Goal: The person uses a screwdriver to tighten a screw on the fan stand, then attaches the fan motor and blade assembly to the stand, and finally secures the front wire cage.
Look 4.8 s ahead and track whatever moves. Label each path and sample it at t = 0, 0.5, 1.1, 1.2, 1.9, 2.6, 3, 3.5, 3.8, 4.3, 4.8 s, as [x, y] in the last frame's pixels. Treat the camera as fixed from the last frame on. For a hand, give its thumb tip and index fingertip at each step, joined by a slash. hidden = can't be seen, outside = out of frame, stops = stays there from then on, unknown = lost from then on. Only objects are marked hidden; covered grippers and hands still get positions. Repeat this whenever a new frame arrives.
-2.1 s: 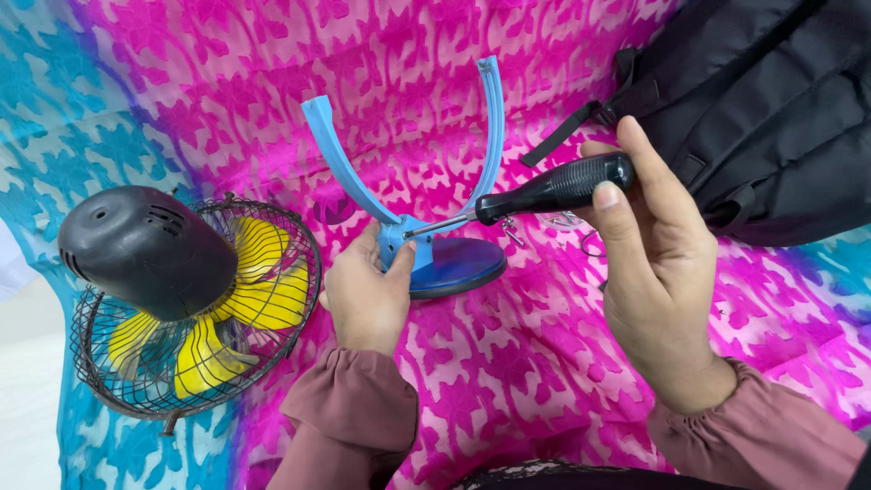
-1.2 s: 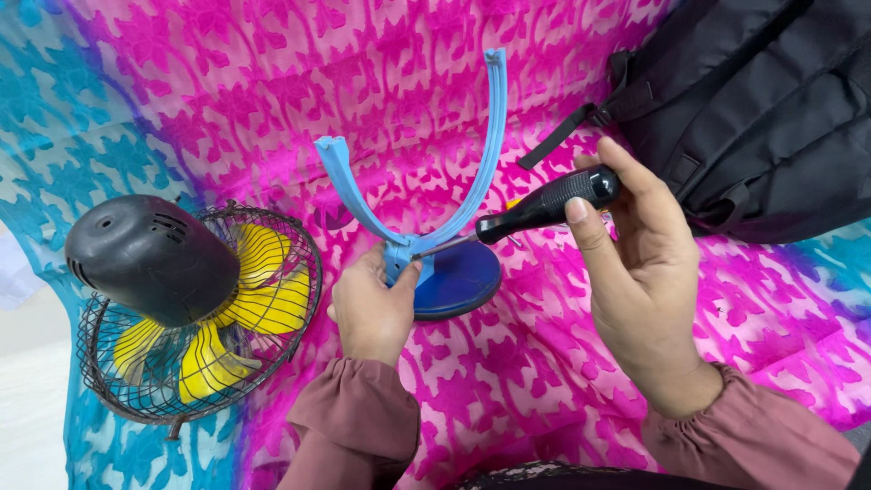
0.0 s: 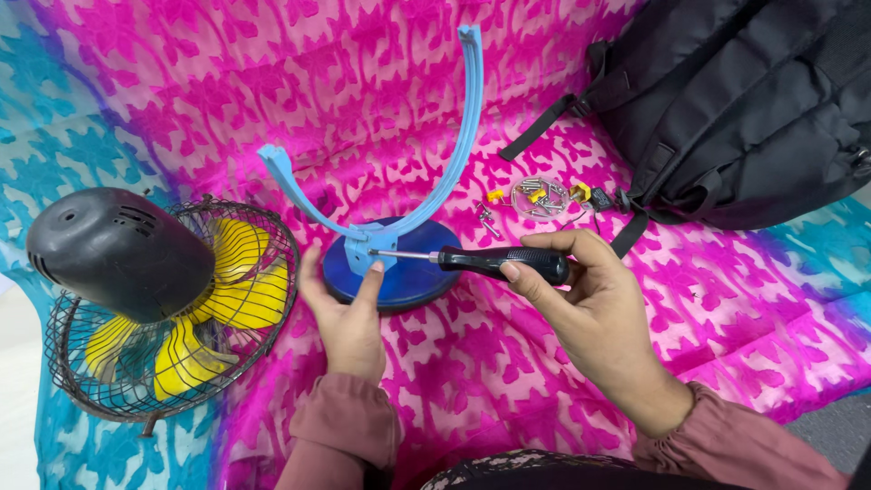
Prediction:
black-handled screwdriver: [476, 261] [478, 270] [465, 273] [466, 274] [456, 276] [459, 285] [453, 299] [444, 298] [441, 306] [442, 305] [443, 299]
left hand: [371, 270]/[320, 245] [343, 289]/[358, 264] [328, 289]/[351, 275] [329, 288]/[349, 275] [324, 291]/[346, 278] [384, 269]/[347, 247] [371, 263]/[350, 247] [369, 268]/[348, 251] [372, 274]/[352, 254] [368, 278]/[343, 260] [370, 279]/[341, 264]
right hand: [515, 275]/[524, 245] [515, 288]/[523, 265] [496, 304]/[497, 270] [495, 302]/[497, 269] [491, 305]/[495, 276] [494, 300]/[490, 277] [483, 331]/[484, 296] [480, 320]/[474, 299] [462, 353]/[475, 321] [468, 291]/[460, 311] [469, 328]/[462, 290]

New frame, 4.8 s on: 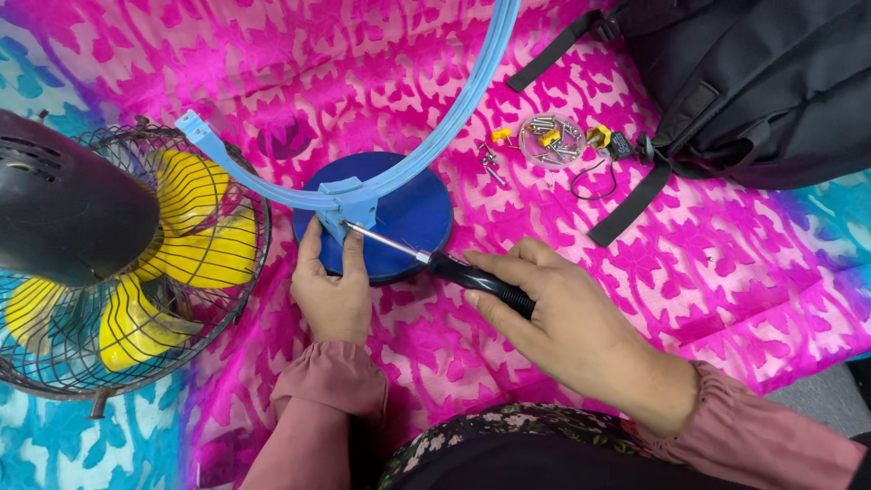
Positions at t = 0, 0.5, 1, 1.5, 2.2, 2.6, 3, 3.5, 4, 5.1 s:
black-handled screwdriver: [446, 268] [432, 282] [429, 286] [437, 273] [430, 278] [428, 269] [439, 247] [444, 262] [445, 240] [441, 252]
right hand: [477, 304]/[469, 257] [452, 323]/[462, 282] [443, 321]/[456, 293] [451, 296]/[464, 293] [454, 324]/[453, 284] [445, 298]/[450, 281] [464, 279]/[451, 237] [462, 247]/[436, 260] [480, 256]/[461, 228] [465, 283]/[455, 251]

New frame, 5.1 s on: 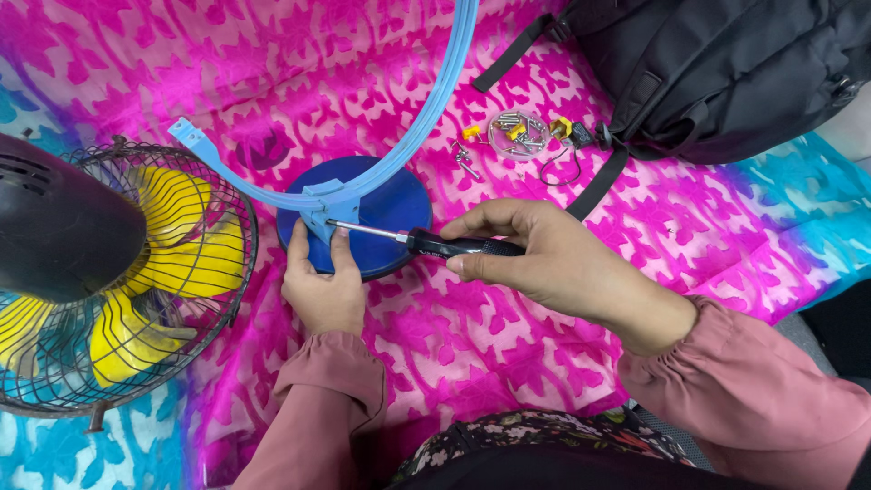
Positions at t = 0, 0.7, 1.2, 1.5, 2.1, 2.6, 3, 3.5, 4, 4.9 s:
black-handled screwdriver: [430, 244] [430, 246] [429, 247] [426, 250] [422, 249] [423, 247] [429, 243] [429, 245] [428, 254] [412, 271]
left hand: [340, 227]/[304, 211] [340, 228]/[302, 215] [340, 238]/[303, 226] [337, 237]/[298, 225] [336, 237]/[295, 226] [336, 238]/[295, 225] [341, 240]/[299, 228] stops
right hand: [456, 269]/[443, 241] [458, 275]/[448, 245] [459, 277]/[447, 250] [454, 277]/[437, 254] [453, 273]/[435, 244] [455, 262]/[430, 236] [457, 258]/[439, 237] [461, 265]/[445, 244] [459, 253]/[455, 265] [439, 279]/[429, 283]

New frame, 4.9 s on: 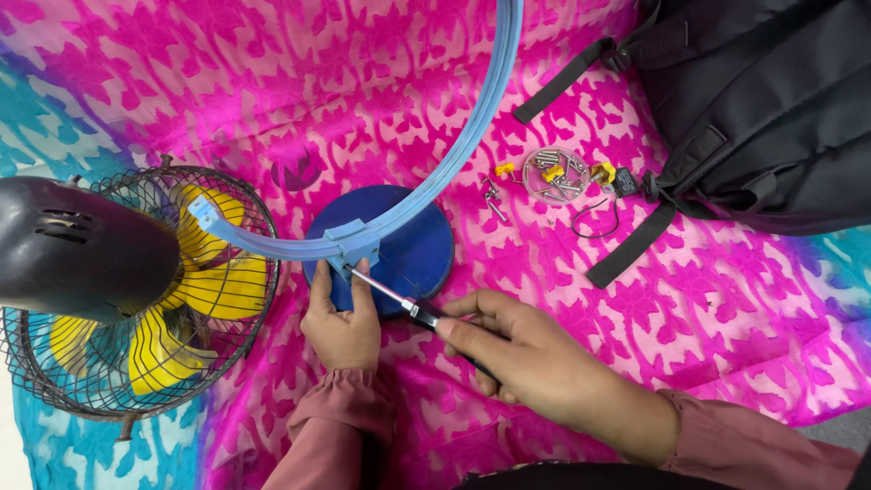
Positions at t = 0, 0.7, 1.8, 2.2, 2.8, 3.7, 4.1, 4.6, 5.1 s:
black-handled screwdriver: [425, 317] [427, 324] [428, 317] [430, 295] [449, 222] [451, 245] [451, 244] [468, 236] [467, 241]
blue fan stand with U-shaped arms: [357, 244] [356, 240] [356, 235] [349, 219] [350, 186] [333, 201] [333, 196] [350, 192] [348, 194]
left hand: [361, 265]/[324, 253] [363, 261]/[322, 252] [360, 258]/[320, 249] [350, 230]/[327, 227] [350, 194]/[307, 164] [355, 218]/[300, 181] [345, 215]/[311, 187] [350, 207]/[311, 161] [351, 209]/[327, 167]
right hand: [450, 333]/[441, 330] [452, 342]/[439, 330] [448, 343]/[432, 330] [443, 348]/[443, 307] [491, 266]/[465, 209] [496, 280]/[489, 244] [495, 281]/[485, 240] [504, 275]/[501, 240] [507, 278]/[494, 244]

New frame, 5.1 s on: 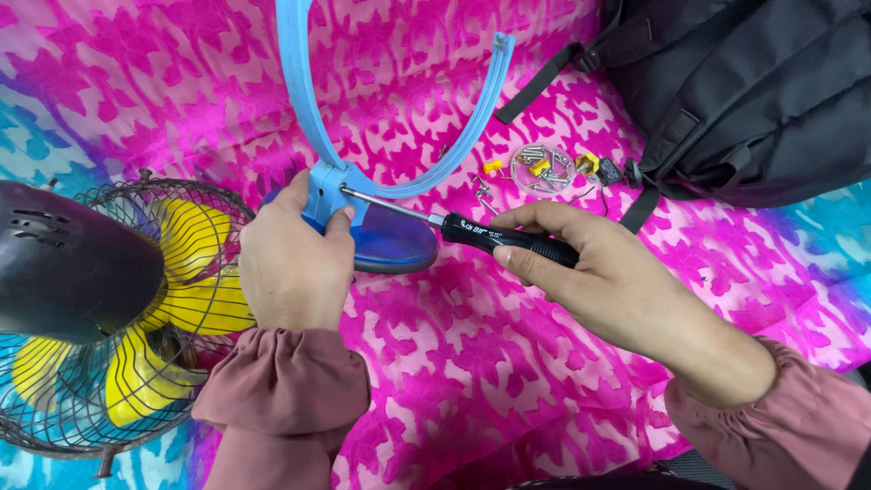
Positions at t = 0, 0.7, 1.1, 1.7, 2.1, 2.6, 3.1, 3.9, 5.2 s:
black-handled screwdriver: [463, 230] [451, 232] [457, 236] [457, 243] [459, 222] [475, 218] [489, 216] [482, 218] [477, 222]
blue fan stand with U-shaped arms: [340, 197] [340, 192] [338, 192] [340, 193] [340, 195] [352, 191] [358, 188] [349, 191] [349, 192]
left hand: [344, 212]/[317, 173] [344, 205]/[316, 182] [344, 211]/[314, 198] [343, 211]/[309, 179] [349, 210]/[326, 190] [361, 205]/[348, 183] [369, 205]/[353, 175] [359, 205]/[343, 183] [359, 210]/[341, 186]
right hand: [505, 260]/[488, 232] [515, 245]/[480, 232] [489, 285]/[467, 230] [493, 297]/[488, 255] [513, 239]/[482, 220] [525, 228]/[496, 209] [540, 228]/[516, 208] [522, 242]/[503, 212] [509, 242]/[486, 214]

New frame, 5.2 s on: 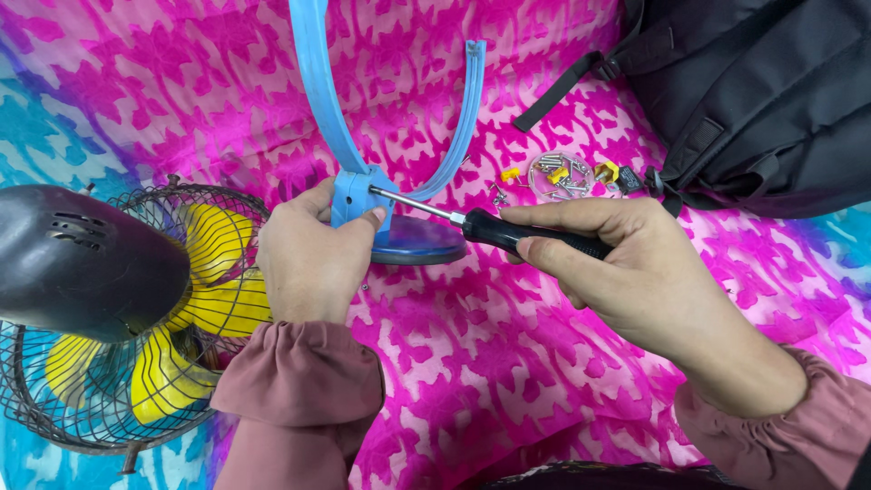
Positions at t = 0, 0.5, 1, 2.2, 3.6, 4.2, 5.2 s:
black-handled screwdriver: [491, 230] [482, 234] [484, 238] [490, 231] [469, 226] [487, 211] [482, 218]
blue fan stand with U-shaped arms: [366, 200] [364, 197] [362, 204] [357, 201] [330, 216] [336, 224] [336, 223]
left hand: [376, 217]/[359, 193] [373, 212]/[356, 189] [371, 215]/[341, 181] [364, 215]/[308, 199] [340, 226]/[292, 216] [347, 234]/[293, 213] [349, 237]/[296, 216]
right hand: [524, 250]/[501, 222] [511, 272]/[493, 219] [526, 286]/[507, 241] [537, 277]/[529, 237] [544, 247]/[530, 212] [556, 222]/[548, 159] [539, 256]/[508, 180]

